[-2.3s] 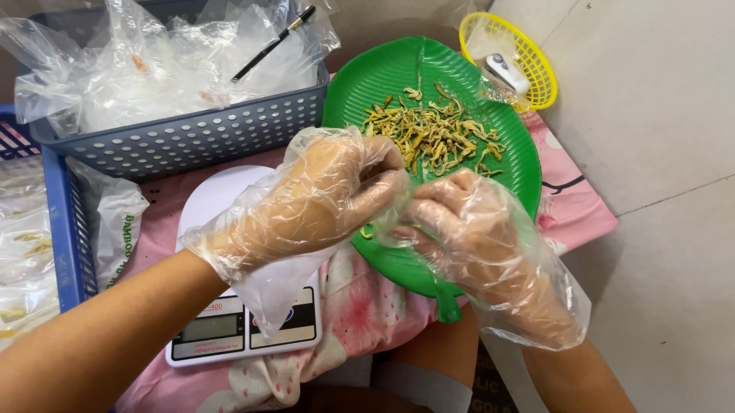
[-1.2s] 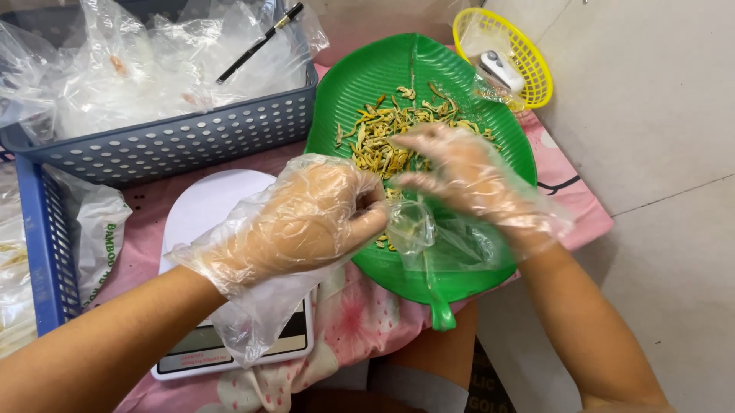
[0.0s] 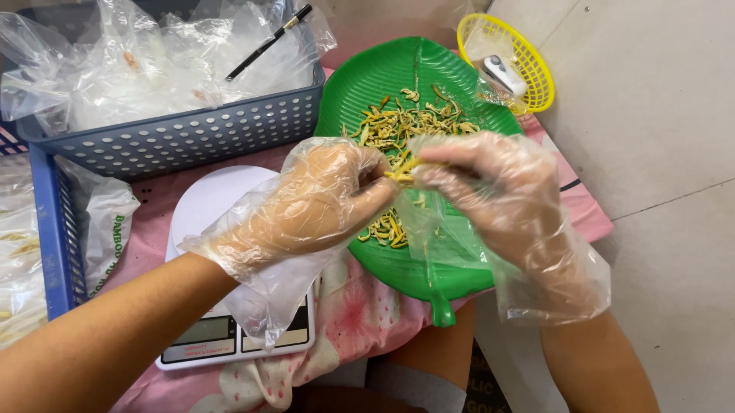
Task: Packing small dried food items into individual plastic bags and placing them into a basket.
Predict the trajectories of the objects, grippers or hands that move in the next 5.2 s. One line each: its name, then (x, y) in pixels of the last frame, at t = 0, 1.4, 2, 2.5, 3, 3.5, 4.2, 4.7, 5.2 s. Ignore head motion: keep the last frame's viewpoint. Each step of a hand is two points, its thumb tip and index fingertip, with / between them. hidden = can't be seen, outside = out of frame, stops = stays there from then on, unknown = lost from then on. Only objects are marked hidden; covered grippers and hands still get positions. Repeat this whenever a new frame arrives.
small clear plastic bag: (427, 220) (386, 230) (406, 218) (403, 204) (438, 135) (462, 117) (430, 133) (407, 152) (427, 183)
pinch of dried yellow food strips: (402, 171) (386, 202) (411, 184) (412, 183) (432, 159) (427, 166) (409, 183) (399, 180) (435, 198)
left hand: (385, 190)/(373, 199) (386, 176)/(387, 196) (416, 213)/(410, 181) (392, 207)/(425, 177) (411, 200)/(428, 186) (404, 180)/(417, 178) (407, 167)/(426, 170) (396, 155)/(421, 146) (418, 196)/(410, 192)
right hand: (422, 180)/(427, 155) (403, 227)/(403, 204) (414, 149)/(426, 139) (446, 156)/(435, 148) (484, 109)/(492, 110) (454, 144)/(457, 148) (439, 136)/(442, 146) (428, 152)/(439, 156) (436, 145)/(450, 153)

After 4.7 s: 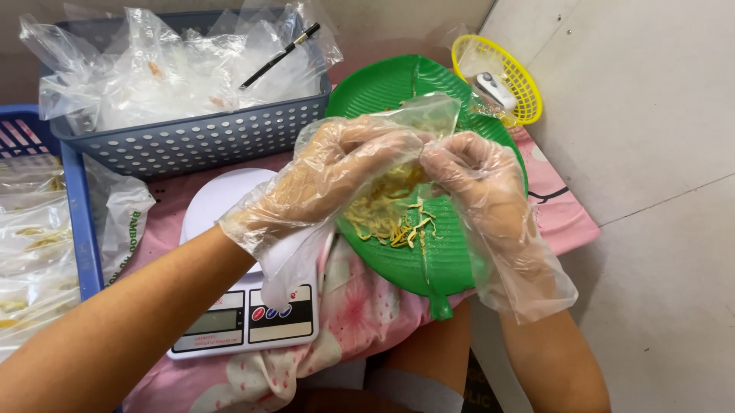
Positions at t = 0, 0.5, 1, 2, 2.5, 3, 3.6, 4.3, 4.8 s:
small clear plastic bag: (408, 155) (426, 184) (423, 170) (417, 168) (424, 153) (426, 176) (415, 177) (416, 185) (397, 184)
pinch of dried yellow food strips: (400, 181) (434, 198) (429, 191) (421, 185) (436, 176) (428, 175) (413, 189) (416, 201) (387, 201)
left hand: (397, 156)/(420, 148) (417, 194)/(410, 191) (414, 181)/(406, 204) (418, 199)/(419, 190) (418, 202)/(419, 194) (407, 164)/(405, 177) (415, 169)/(421, 173) (419, 187)/(419, 179) (412, 153)/(404, 152)
right hand: (427, 156)/(437, 160) (434, 148)/(448, 157) (432, 155)/(458, 146) (442, 173)/(454, 161) (446, 135)/(461, 137) (448, 176)/(468, 167) (435, 182)/(456, 166) (438, 162)/(467, 155) (423, 197)/(427, 146)

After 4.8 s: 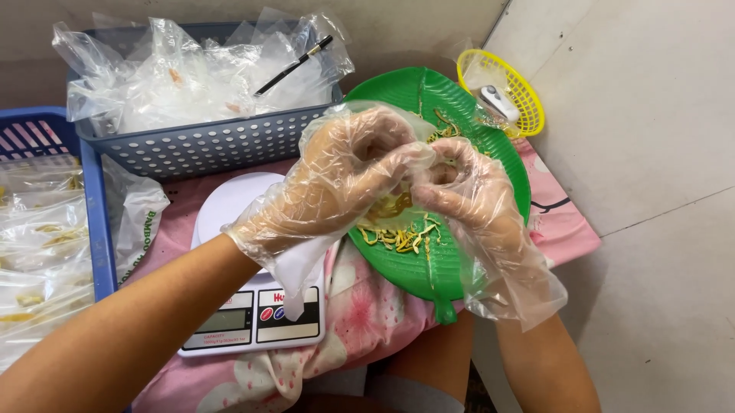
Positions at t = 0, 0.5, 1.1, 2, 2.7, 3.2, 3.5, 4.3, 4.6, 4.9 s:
small clear plastic bag: (400, 189) (413, 174) (412, 176) (387, 209) (441, 194) (406, 208) (421, 197) (447, 190) (446, 190) (433, 206)
pinch of dried yellow food strips: (390, 205) (400, 214) (394, 212) (376, 240) (443, 200) (400, 221) (423, 193) (472, 132) (466, 135) (437, 173)
left hand: (414, 160)/(407, 159) (419, 164)/(422, 161) (420, 163)/(417, 161) (385, 163)/(381, 163) (397, 209)/(394, 110) (399, 172)/(400, 160) (390, 186)/(388, 174) (391, 241)/(396, 240) (385, 256)/(384, 258) (427, 213)/(421, 181)
right hand: (425, 202)/(429, 153) (424, 187)/(417, 170) (423, 194)/(422, 191) (425, 236)/(385, 210) (499, 180)/(450, 160) (439, 215)/(402, 211) (466, 196)/(432, 178) (524, 131)/(479, 113) (504, 136)/(474, 111) (474, 170)/(448, 159)

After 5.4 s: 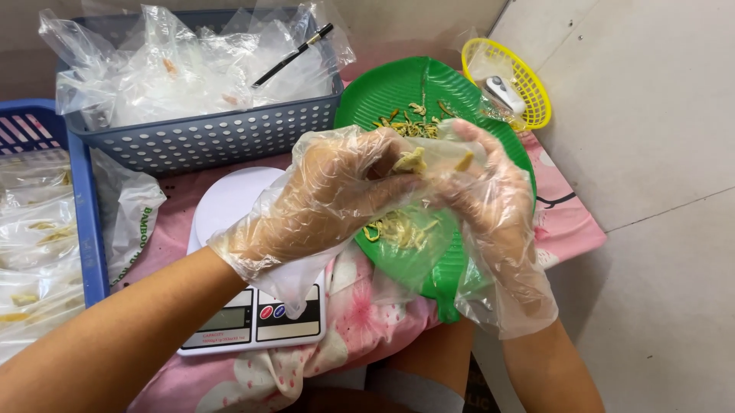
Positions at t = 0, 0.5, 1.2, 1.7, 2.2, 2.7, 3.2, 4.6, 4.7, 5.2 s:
small clear plastic bag: (423, 201) (428, 183) (445, 186) (436, 187) (466, 181) (432, 228) (419, 175) (433, 155) (440, 158) (442, 157)
pinch of dried yellow food strips: (423, 162) (438, 161) (451, 155) (437, 175) (477, 193) (432, 244) (419, 239) (455, 182) (457, 189) (462, 202)
left hand: (413, 185)/(391, 179) (412, 185)/(393, 180) (411, 194)/(404, 185) (402, 196)/(401, 186) (407, 232)/(396, 207) (383, 149)/(443, 219) (409, 194)/(438, 130) (417, 203)/(435, 147) (420, 207)/(433, 152) (445, 215)/(480, 230)
right hand: (445, 193)/(461, 128) (453, 173)/(439, 167) (458, 180)/(452, 166) (449, 190)/(437, 170) (471, 185)/(483, 166) (416, 212)/(457, 208) (410, 230)/(420, 214) (445, 198)/(444, 156) (435, 211)/(426, 166) (435, 215)/(432, 198)

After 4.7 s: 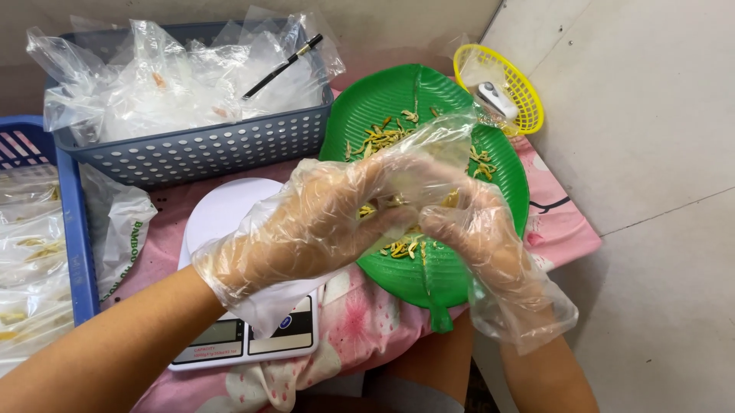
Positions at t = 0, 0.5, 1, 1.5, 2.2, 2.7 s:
small clear plastic bag: (425, 170) (426, 169) (437, 224) (377, 214) (119, 342) outside
pinch of dried yellow food strips: (442, 200) (447, 213) (453, 228) (385, 220) (132, 338) outside
left hand: (405, 219)/(416, 165) (430, 227)/(464, 242) (413, 242)/(413, 214) (358, 210)/(348, 198) (90, 362)/(76, 349) outside
right hand: (422, 222)/(412, 177) (423, 225)/(420, 209) (422, 243)/(431, 231) (397, 230)/(413, 136) (173, 347)/(182, 333) outside

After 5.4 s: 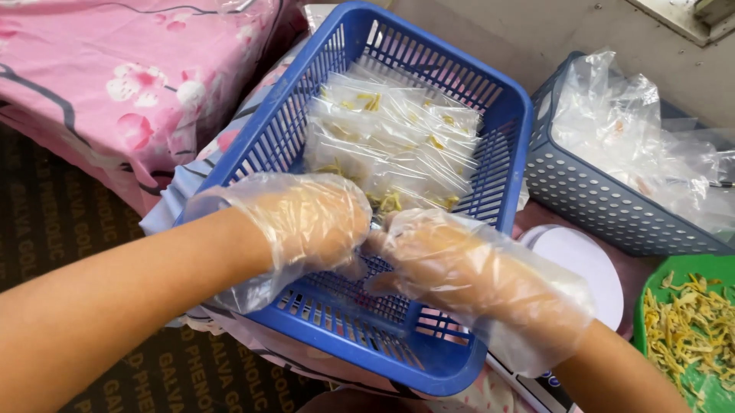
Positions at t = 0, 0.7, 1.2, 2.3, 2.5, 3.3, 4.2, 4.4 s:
small clear plastic bag: hidden hidden hidden hidden hidden hidden (723, 90) outside
left hand: (369, 290)/(367, 247) (368, 250)/(369, 241) (374, 250)/(367, 235) (347, 249)/(355, 228) (364, 249)/(356, 235) (559, 218)/(554, 193) (661, 133)/(693, 78) (675, 143)/(665, 127)
right hand: (419, 218)/(375, 243) (380, 271)/(375, 235) (380, 290)/(366, 271) (388, 240)/(382, 210) (397, 244)/(387, 235) (569, 279)/(589, 211) outside outside

